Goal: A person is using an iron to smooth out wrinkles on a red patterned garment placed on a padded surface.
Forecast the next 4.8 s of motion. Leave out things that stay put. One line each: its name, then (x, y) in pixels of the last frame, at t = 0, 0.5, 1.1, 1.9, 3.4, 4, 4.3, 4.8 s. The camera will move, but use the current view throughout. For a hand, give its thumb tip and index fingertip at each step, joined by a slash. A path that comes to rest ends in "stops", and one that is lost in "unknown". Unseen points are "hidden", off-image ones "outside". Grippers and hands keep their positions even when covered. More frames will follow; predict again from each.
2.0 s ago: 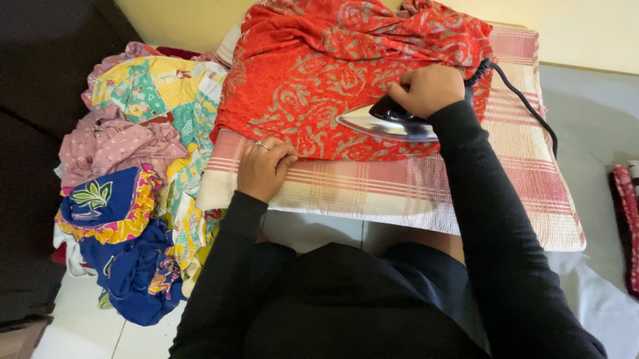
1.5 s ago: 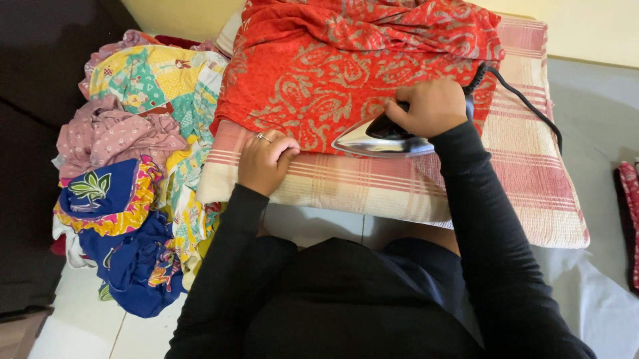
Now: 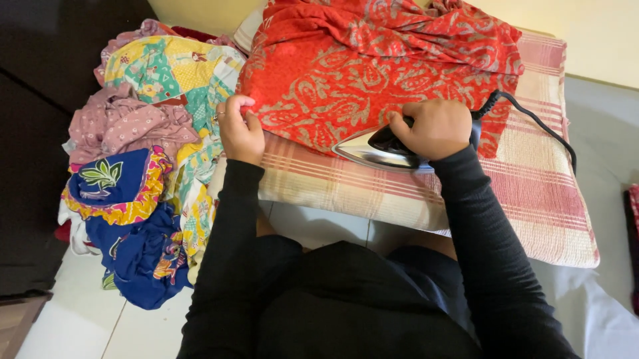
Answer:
black and silver clothes iron: (398, 145) (380, 143) (357, 139) (424, 116) (475, 116) (446, 135) (432, 106) (418, 73)
left hand: (249, 111)/(251, 102) (248, 112)/(252, 106) (247, 112)/(252, 107) (326, 128)/(317, 112) (368, 149)/(362, 119) (359, 149)/(333, 118) (318, 127)/(294, 105) (279, 129)/(276, 106)
right hand: (392, 117)/(412, 126) (373, 115)/(393, 126) (345, 109)/(365, 119) (420, 81)/(438, 91) (484, 76)/(487, 103) (448, 97)/(459, 112) (437, 65)/(444, 87) (418, 32)/(432, 50)

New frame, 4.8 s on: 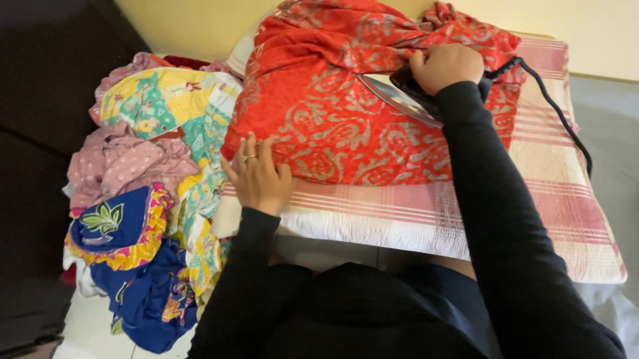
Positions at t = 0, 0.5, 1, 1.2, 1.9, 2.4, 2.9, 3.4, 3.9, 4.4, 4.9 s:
black and silver clothes iron: (418, 93) (390, 126) (373, 145) (365, 154) (345, 152) (343, 164) (344, 165) (345, 173) (345, 173) (345, 176) (370, 171)
left hand: (280, 166)/(276, 142) (275, 171)/(274, 148) (273, 174)/(270, 150) (272, 174)/(270, 149) (269, 173)/(258, 138) (269, 163)/(259, 140) (272, 161)/(259, 142) (273, 162)/(261, 144) (272, 162)/(260, 143) (273, 160)/(260, 143) (283, 167)/(266, 144)
right hand: (416, 53)/(431, 69) (383, 87)/(403, 109) (361, 114)/(382, 124) (351, 122)/(370, 130) (332, 121)/(351, 129) (330, 134)/(350, 143) (332, 137)/(350, 146) (333, 144)/(350, 152) (331, 144)/(348, 150) (329, 147)/(345, 152) (359, 142)/(377, 147)

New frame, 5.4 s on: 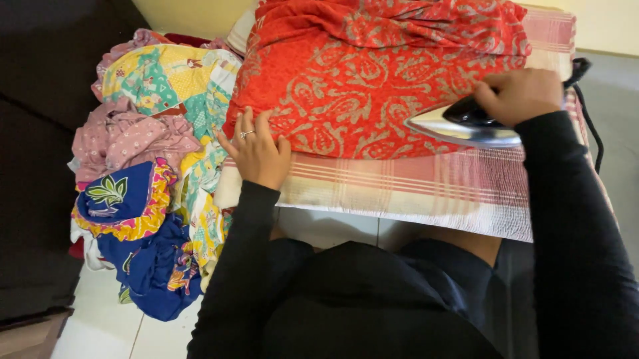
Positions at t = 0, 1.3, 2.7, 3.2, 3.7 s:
black and silver clothes iron: (479, 120) (361, 144) (429, 141) (523, 75) (519, 133)
left hand: (279, 141)/(273, 116) (283, 137)/(267, 114) (336, 139)/(327, 112) (384, 164)/(376, 130) (385, 164)/(379, 130)
right hand: (476, 81)/(486, 94) (350, 112)/(368, 119) (428, 104)/(443, 117) (540, 28)/(538, 69) (537, 90)/(536, 115)

